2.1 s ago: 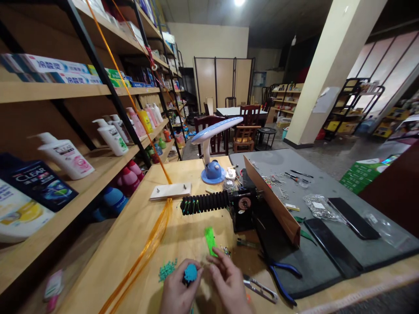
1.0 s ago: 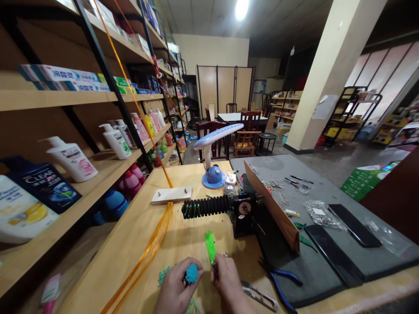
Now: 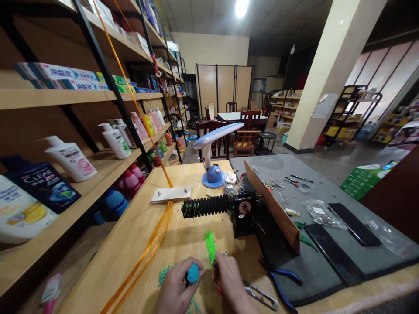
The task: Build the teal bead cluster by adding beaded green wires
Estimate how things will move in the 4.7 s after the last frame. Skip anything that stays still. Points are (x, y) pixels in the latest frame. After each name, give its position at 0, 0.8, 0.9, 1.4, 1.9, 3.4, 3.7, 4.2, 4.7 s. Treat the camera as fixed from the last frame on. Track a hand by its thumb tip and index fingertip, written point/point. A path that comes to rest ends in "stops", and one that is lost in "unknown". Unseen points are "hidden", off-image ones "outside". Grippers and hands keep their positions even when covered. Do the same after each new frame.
teal bead cluster: (192, 275) (186, 276) (188, 278) (180, 277) (174, 275) (171, 276) (171, 275) (170, 276) (170, 279)
small translucent lighter: (215, 270) (241, 242) stops
left hand: (205, 270)/(202, 278) (203, 269)/(199, 275) (203, 271)/(199, 276) (195, 269)/(194, 274) (184, 273)/(188, 280) (179, 272)/(177, 289) (180, 270)/(176, 289) (183, 274)/(181, 275) (180, 276)/(179, 274)
right hand: (217, 246)/(213, 278) (207, 259)/(205, 267) (202, 260)/(202, 269) (200, 266)/(198, 262) (193, 263)/(197, 270) (178, 269)/(186, 274) (182, 274)/(188, 270) stops

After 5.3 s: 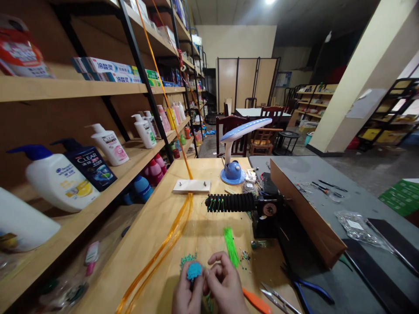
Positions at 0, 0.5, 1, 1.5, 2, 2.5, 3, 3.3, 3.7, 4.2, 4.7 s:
teal bead cluster: (194, 271) (191, 276) (184, 258) (178, 248) (180, 247) (172, 234) (171, 236) (177, 245) (185, 259) (198, 264) (191, 261)
left hand: (205, 271)/(201, 272) (206, 269)/(206, 272) (194, 254)/(198, 252) (189, 246)/(192, 247) (194, 244)/(191, 251) (186, 230)/(182, 237) (185, 231)/(180, 241) (192, 241)/(188, 250) (199, 257)/(198, 262) (193, 271)/(202, 273) (203, 262)/(201, 267)
right hand: (206, 266)/(209, 266) (210, 264)/(209, 264) (197, 270)/(203, 282) (203, 257)/(206, 270) (192, 250)/(198, 261) (191, 251)/(196, 260) (191, 254)/(197, 263) (193, 250)/(194, 250) (206, 253)/(213, 263) (218, 254)/(221, 263) (210, 267)/(211, 276)

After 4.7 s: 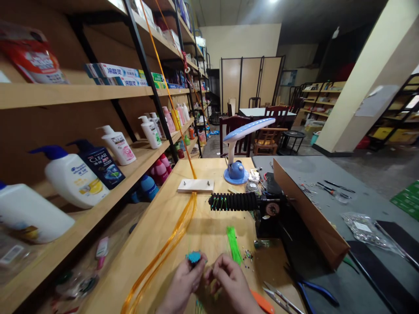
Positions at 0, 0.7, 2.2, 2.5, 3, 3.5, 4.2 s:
teal bead cluster: (194, 257) (195, 259) (203, 263) (202, 262) (203, 261) (203, 261) (198, 254)
left hand: (206, 258)/(204, 264) (209, 261)/(209, 264) (217, 264)/(216, 268) (218, 261)/(216, 266) (218, 261)/(216, 268) (219, 262)/(217, 267) (212, 253)/(210, 257)
right hand: (212, 264)/(214, 272) (210, 261)/(212, 271) (223, 250)/(224, 258) (218, 260)/(223, 271) (215, 263)/(222, 273) (212, 262)/(221, 272) (218, 262)/(224, 266)

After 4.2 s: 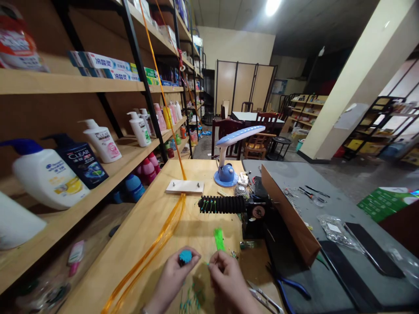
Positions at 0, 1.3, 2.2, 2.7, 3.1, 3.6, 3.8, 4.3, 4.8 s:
teal bead cluster: (185, 256) (188, 260) (197, 266) (202, 274) (193, 261) (194, 260) (193, 259) (184, 258) (186, 256)
orange-handled pointed tool: hidden hidden hidden hidden hidden hidden hidden (230, 291) (221, 268)
left hand: (199, 254)/(197, 258) (202, 259)/(201, 253) (207, 263)/(207, 268) (204, 272)/(209, 280) (206, 262)/(203, 268) (207, 260)/(201, 269) (205, 261)/(201, 269) (199, 258)/(195, 265) (198, 255)/(195, 265)
right hand: (205, 263)/(210, 268) (203, 260)/(207, 268) (205, 262)/(209, 274) (206, 258)/(207, 274) (206, 263)/(207, 269) (201, 266)/(207, 273) (201, 269)/(206, 275) (234, 295)/(232, 289) (222, 268)/(221, 278)

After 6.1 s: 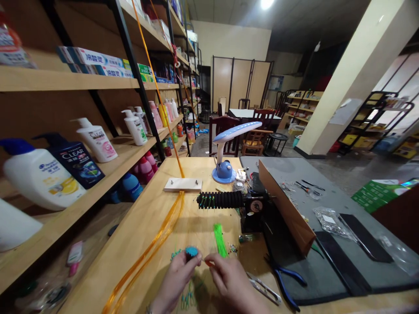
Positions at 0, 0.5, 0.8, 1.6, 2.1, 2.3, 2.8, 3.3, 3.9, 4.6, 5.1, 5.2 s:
teal bead cluster: (192, 252) (194, 252) (195, 251) (200, 258) (195, 255) (196, 257) (199, 261) (204, 273) (200, 265) (198, 260) stops
orange-handled pointed tool: (210, 263) (208, 262) (213, 262) (211, 259) (215, 259) (217, 261) (229, 268) (239, 285) (235, 267) (242, 284) stops
blue-handled pliers: (282, 276) (282, 276) (282, 276) (282, 276) (282, 276) (282, 276) (282, 276) (282, 276) (282, 276) (280, 274) (241, 273) (232, 275)
right hand: (211, 269)/(203, 265) (210, 265)/(203, 262) (214, 267)/(203, 266) (213, 265)/(206, 263) (212, 264)/(210, 270) (213, 266)/(210, 272) (218, 266)/(216, 276) (222, 277)/(220, 285) (225, 271)/(221, 279) (281, 280)/(284, 265) (245, 284)/(240, 273) (236, 287)/(229, 272)

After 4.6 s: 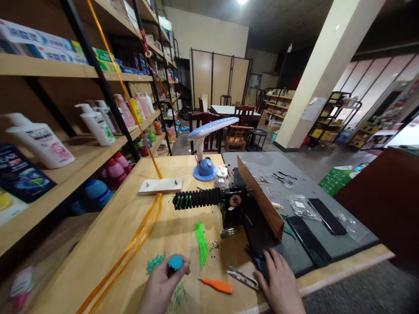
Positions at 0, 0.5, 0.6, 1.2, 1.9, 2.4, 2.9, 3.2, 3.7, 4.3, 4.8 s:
teal bead cluster: (175, 263) (176, 259) (176, 259) (176, 261) (182, 267) (191, 271) (184, 271) (180, 266) (183, 261) (187, 263) (187, 262)
blue-handled pliers: (258, 260) (220, 267) (211, 271) (207, 273) (208, 264) (221, 274) (256, 256) stops
metal thread snips: (244, 278) (244, 278) (244, 278) (244, 278) (244, 278) (244, 278) (244, 278) (238, 270) (210, 260) (202, 261) (216, 254)
left hand: (191, 261)/(187, 271) (191, 255)/(189, 267) (190, 255)/(189, 267) (190, 257)/(189, 264) (196, 266)/(194, 275) (204, 268)/(203, 274) (200, 266)/(197, 270) (197, 262)/(194, 272) (198, 254)/(198, 259) (200, 258)/(198, 262) (202, 258)/(199, 265)
right hand: (260, 265)/(262, 251) (225, 276)/(220, 266) (217, 280)/(210, 268) (210, 283)/(206, 278) (204, 272)/(207, 274) (223, 283)/(218, 277) (255, 260)/(255, 248) (249, 275)/(244, 280) (211, 264)/(209, 272) (202, 265)/(200, 276) (216, 260)/(217, 272)

